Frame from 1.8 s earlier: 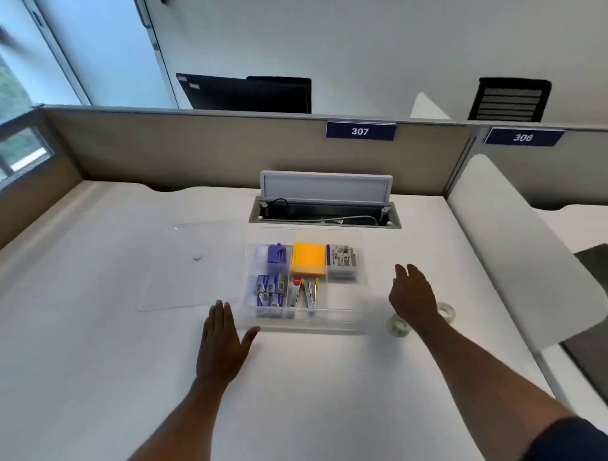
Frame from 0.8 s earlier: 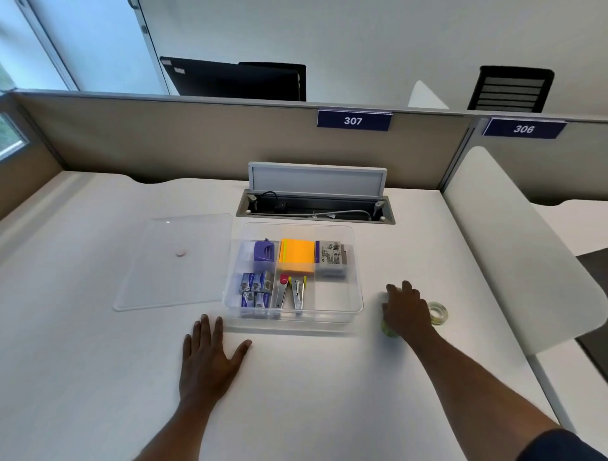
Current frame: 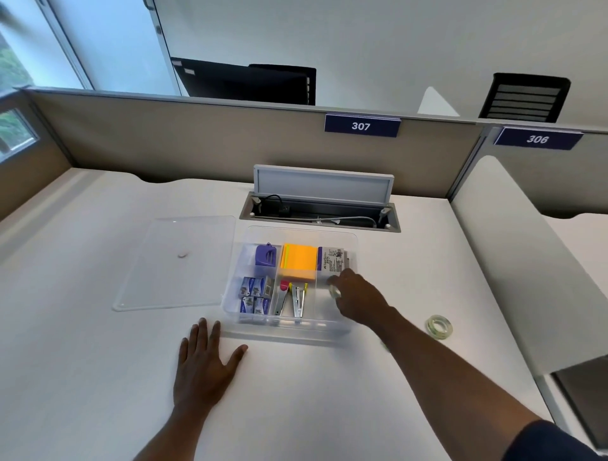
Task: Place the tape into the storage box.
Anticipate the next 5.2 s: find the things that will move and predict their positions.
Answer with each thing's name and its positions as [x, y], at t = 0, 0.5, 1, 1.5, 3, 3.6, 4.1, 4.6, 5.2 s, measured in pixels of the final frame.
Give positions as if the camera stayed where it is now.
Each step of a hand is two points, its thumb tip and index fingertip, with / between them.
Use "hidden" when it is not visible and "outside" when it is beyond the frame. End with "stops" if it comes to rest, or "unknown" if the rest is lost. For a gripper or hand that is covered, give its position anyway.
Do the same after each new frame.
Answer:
small clear tape roll: [384, 333] [378, 327] [372, 320] [368, 285] [329, 312] stops
small clear tape roll: [438, 327] [438, 327] [438, 327] [438, 327] hidden [334, 289] [341, 295] stops
right hand: [338, 295]/[329, 281] [362, 287]/[355, 270] [365, 331]/[379, 312] [366, 291]/[368, 277] [429, 315]/[430, 312] [332, 297]/[329, 280] [348, 276]/[350, 265] [402, 341]/[409, 340] [405, 334]/[404, 329]

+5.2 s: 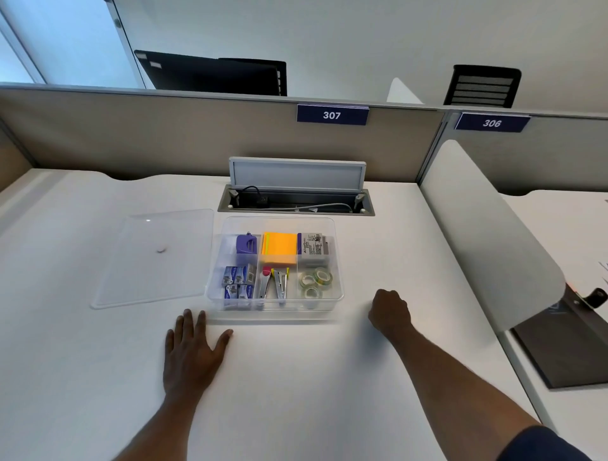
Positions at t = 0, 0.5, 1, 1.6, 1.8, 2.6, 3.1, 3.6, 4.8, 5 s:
small clear tape roll: hidden [358, 263] [307, 279] [307, 279] [307, 279] hidden hidden hidden hidden hidden
right hand: [382, 306]/[381, 302] [364, 273]/[357, 256] [326, 285]/[312, 269] [338, 264]/[332, 258] [328, 265]/[322, 260] [313, 281]/[312, 277] [315, 277]/[309, 270] [313, 278]/[310, 265] [302, 279]/[308, 264] [303, 280]/[308, 264]

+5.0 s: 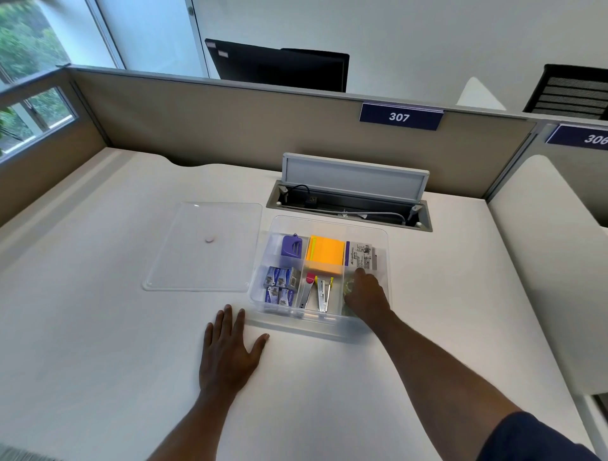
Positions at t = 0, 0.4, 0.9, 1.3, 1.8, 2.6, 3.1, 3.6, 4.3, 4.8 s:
right hand: [348, 294]/[355, 278] [345, 292]/[356, 279] [346, 294]/[359, 278] [345, 293]/[357, 281] [342, 294]/[355, 282] [358, 301]/[356, 294] [352, 305]/[358, 295] [339, 313]/[355, 299] [348, 315]/[354, 307] [349, 306]/[358, 297]

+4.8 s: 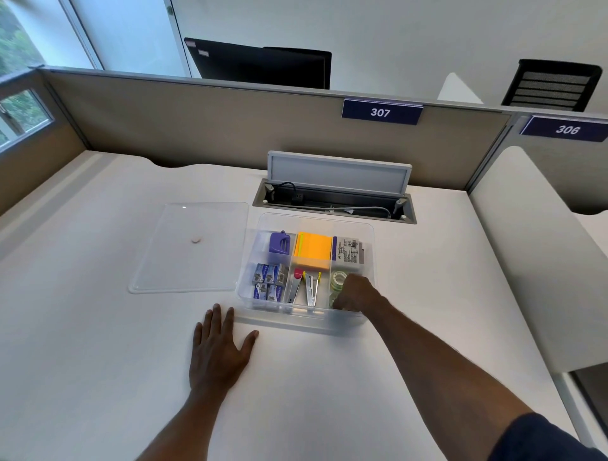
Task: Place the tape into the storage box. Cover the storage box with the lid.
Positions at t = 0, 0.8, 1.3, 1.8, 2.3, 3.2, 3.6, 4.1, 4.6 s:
clear plastic lid: [193, 247] [193, 247] [193, 247] [193, 247] [191, 244] [179, 192] [224, 141] [296, 204] [312, 246]
left hand: [252, 332]/[228, 309] [252, 331]/[228, 309] [231, 321]/[225, 312] [161, 270]/[155, 264] [155, 260]/[142, 260] [126, 204]/[122, 205] [173, 167]/[167, 168] [250, 233]/[244, 210] [247, 241]/[246, 258]
right hand: [337, 299]/[345, 290] [347, 284]/[350, 278] [323, 246]/[323, 254] [228, 231]/[238, 230] [211, 251]/[213, 253] [225, 209]/[227, 206] [302, 145]/[273, 167] [337, 219]/[335, 210] [364, 246]/[364, 247]

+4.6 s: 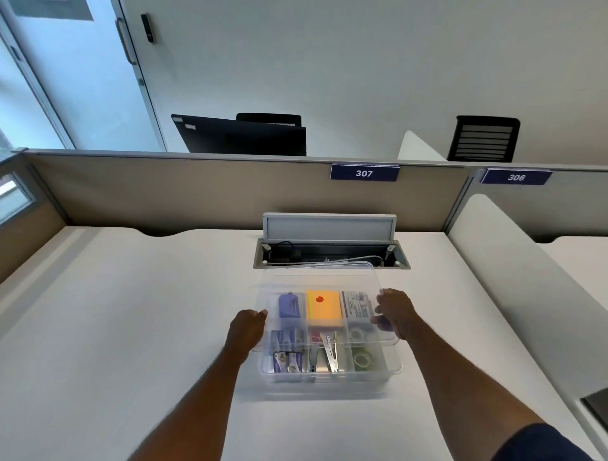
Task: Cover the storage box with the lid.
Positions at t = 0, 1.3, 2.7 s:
clear plastic lid: [325, 306] [326, 325] [327, 329]
left hand: [264, 311]/[264, 329] [264, 330]/[265, 330] [275, 292]/[271, 279]
right hand: [377, 302]/[375, 301] [389, 325]/[391, 313] [377, 285]/[374, 274]

